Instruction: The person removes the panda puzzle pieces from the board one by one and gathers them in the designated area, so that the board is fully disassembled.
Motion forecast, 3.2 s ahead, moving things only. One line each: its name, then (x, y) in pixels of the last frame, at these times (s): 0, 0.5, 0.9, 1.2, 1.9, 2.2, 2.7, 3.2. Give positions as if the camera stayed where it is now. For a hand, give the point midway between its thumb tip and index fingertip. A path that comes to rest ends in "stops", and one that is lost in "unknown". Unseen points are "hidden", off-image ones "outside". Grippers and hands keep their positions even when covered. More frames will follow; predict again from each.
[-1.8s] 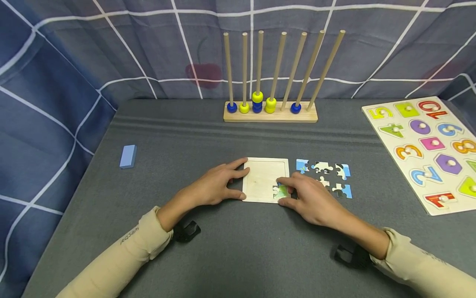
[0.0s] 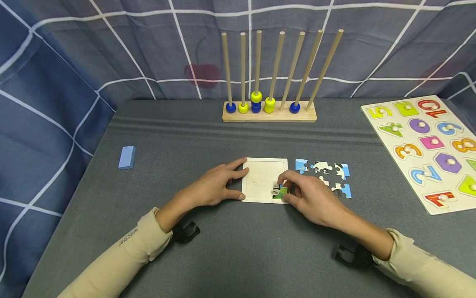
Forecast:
green corner panda puzzle piece: (280, 192) (282, 193) (291, 195) (297, 197) (326, 205) (339, 210) (349, 212) (348, 211)
right hand: (280, 193) (283, 192) (291, 190) (298, 194) (329, 201) (342, 205) (351, 211) (347, 212)

